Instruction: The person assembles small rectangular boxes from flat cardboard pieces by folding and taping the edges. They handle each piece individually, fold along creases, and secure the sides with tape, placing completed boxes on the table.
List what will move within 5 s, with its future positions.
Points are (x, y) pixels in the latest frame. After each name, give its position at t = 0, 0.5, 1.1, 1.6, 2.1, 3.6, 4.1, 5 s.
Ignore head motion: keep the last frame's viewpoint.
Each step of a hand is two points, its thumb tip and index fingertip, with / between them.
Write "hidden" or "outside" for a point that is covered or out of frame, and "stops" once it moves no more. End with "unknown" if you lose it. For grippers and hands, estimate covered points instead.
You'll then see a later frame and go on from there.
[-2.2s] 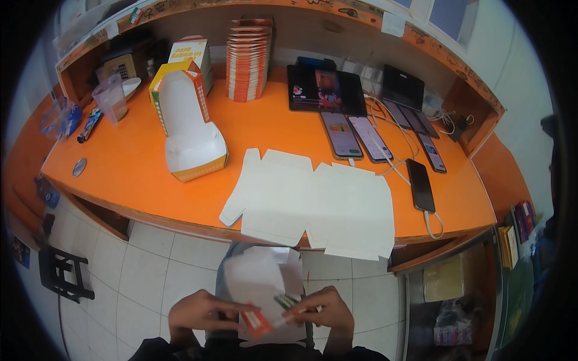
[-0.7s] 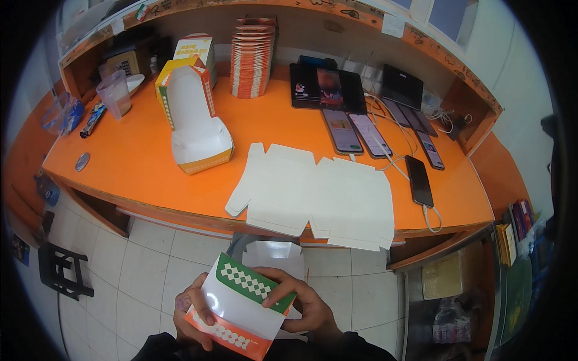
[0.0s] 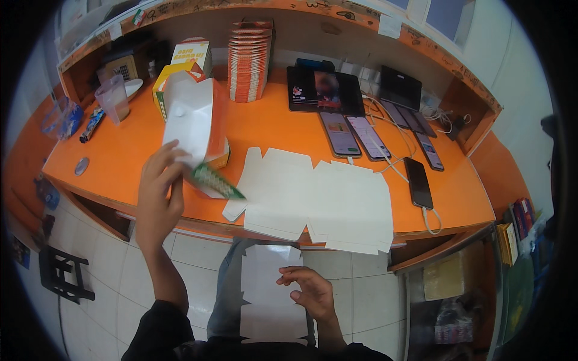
open cardboard box with green and orange patterned sides: (199, 144) (181, 125) (174, 132) stops
open cardboard box with yellow front: (220, 157) (166, 77) (150, 162) stops
left hand: (181, 182)/(184, 177) (197, 165)/(197, 137) (145, 189)/(146, 184) (243, 275)/(236, 261) (253, 273)/(250, 260) (244, 260)/(242, 247) (248, 262)/(244, 248) (250, 267)/(246, 256)
right hand: (290, 295)/(286, 275) (275, 291)/(268, 282) (287, 252)/(287, 248) (254, 260)/(254, 244) (256, 272)/(256, 259) (276, 266)/(281, 249) (278, 268)/(281, 252) (280, 265)/(284, 261)

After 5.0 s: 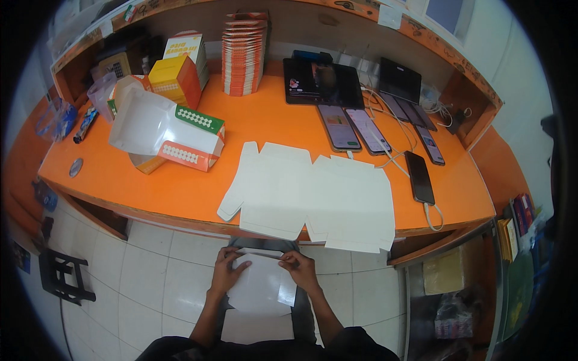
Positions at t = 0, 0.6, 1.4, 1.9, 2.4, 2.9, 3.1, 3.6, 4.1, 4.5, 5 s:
foldable white box blank with yellow, green and orange print: (259, 289) (263, 289) (264, 286) (262, 295) (259, 294) (266, 295) (269, 294) (271, 291) (272, 296) (270, 295) (262, 300)
left hand: (249, 264)/(244, 254) (252, 267)/(253, 253) (247, 268)/(244, 265) (258, 278)/(257, 272) (245, 270)/(241, 269) (255, 275)/(247, 266) (259, 273)/(252, 265) (259, 272)/(251, 264) (265, 283)/(267, 269) (269, 281)/(264, 264) (251, 267)/(251, 269)
right hand: (279, 262)/(283, 258) (282, 262)/(281, 258) (284, 261)/(285, 256) (258, 270)/(263, 266) (265, 273)/(270, 269) (258, 280)/(258, 273) (264, 278)/(263, 269) (265, 277)/(264, 268) (272, 278)/(271, 270) (279, 266)/(274, 255) (245, 296)/(254, 267)

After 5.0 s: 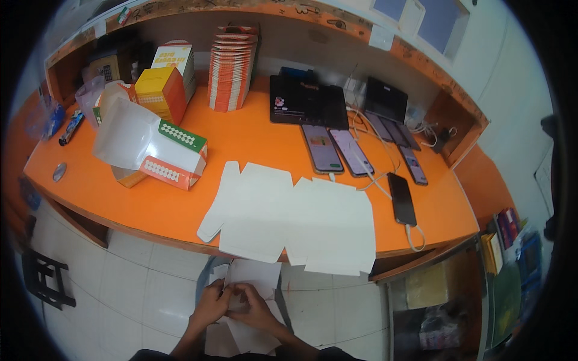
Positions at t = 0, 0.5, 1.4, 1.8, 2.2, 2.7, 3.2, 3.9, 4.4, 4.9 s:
foldable white box blank with yellow, green and orange print: (242, 318) (234, 317) (243, 314) (245, 312) (243, 309) (239, 290) (238, 287) (251, 286) (255, 285) (261, 293)
left hand: (231, 285)/(231, 287) (217, 287)/(214, 286) (231, 296)/(228, 276) (238, 301)/(236, 285) (249, 314)/(232, 279) (215, 283)/(208, 278) (223, 292)/(215, 292) (230, 301)/(228, 298) stops
right hand: (225, 313)/(233, 284) (227, 307)/(225, 300) (234, 301)/(235, 293) (241, 298)/(242, 289) (248, 292)/(246, 288) (215, 321)/(219, 294) (231, 302)/(234, 297) (236, 301)/(239, 299) (236, 304)/(239, 298) (236, 302)/(234, 299)

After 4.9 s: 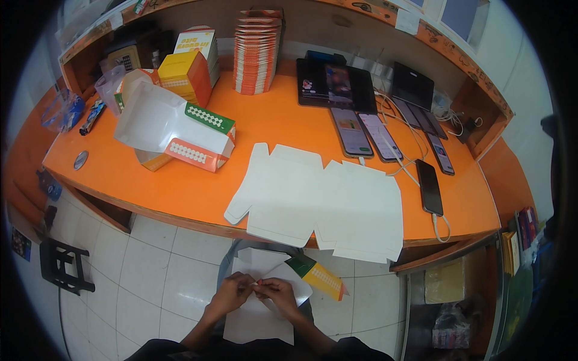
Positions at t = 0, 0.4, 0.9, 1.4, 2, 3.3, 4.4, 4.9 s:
foldable white box blank with yellow, green and orange print: (284, 278) (284, 276) (283, 269) (250, 265) (264, 267) (247, 265) stops
left hand: (254, 286)/(254, 283) (257, 285)/(257, 283) (264, 285)/(260, 279) (219, 261)/(214, 266) (264, 289)/(256, 270) (272, 293)/(265, 281) (265, 290)/(261, 280) (262, 289)/(257, 275)
right hand: (258, 286)/(256, 284) (263, 285)/(260, 280) (265, 281)/(260, 274) (272, 273)/(282, 264) (274, 275)/(277, 264) (274, 283)/(271, 283) (270, 287)/(270, 288) (268, 290)/(266, 290)

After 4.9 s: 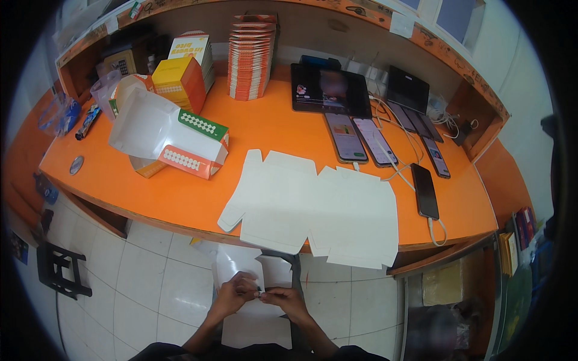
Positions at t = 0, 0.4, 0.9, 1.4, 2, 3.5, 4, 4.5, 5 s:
foldable white box blank with yellow, green and orange print: (238, 269) (238, 270) (232, 267) (233, 268) (225, 279) (241, 288) (241, 292) (238, 291) (247, 281)
left hand: (257, 295)/(253, 281) (258, 296)/(254, 282) (252, 292)/(249, 278) (253, 291)/(250, 278) (252, 268)/(235, 261) (264, 296)/(262, 281) (265, 289)/(259, 285) (264, 297)/(260, 285) (272, 298)/(268, 270)
right hand: (264, 295)/(261, 295) (260, 297)/(263, 299) (259, 292)/(257, 293) (253, 294)/(255, 281) (238, 314)/(241, 294) (272, 276)/(271, 276) (266, 286)/(266, 280) (264, 292)/(264, 284) (267, 289)/(273, 266)

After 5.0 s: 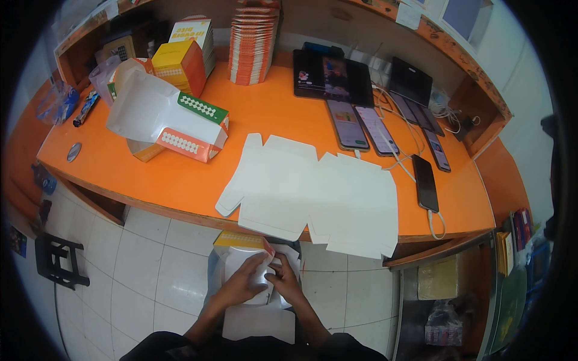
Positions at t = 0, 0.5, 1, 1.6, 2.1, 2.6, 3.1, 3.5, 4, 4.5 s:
foldable white box blank with yellow, green and orange print: (244, 268) (237, 278) (243, 265) (243, 266) (231, 264) (229, 264) (240, 274) stops
left hand: (268, 286)/(265, 257) (257, 269)/(241, 253) (234, 260)/(239, 258) (250, 254)/(253, 248) (260, 263)/(255, 247) (255, 262)/(254, 258) (258, 268)/(257, 264) stops
right hand: (264, 276)/(270, 253) (256, 290)/(251, 268) (262, 281)/(272, 258) (262, 271)/(271, 254) (267, 261)/(269, 254) (268, 261)/(271, 254) (267, 261)/(269, 256) (267, 261)/(268, 255) (267, 260)/(274, 251) (264, 262)/(274, 251)

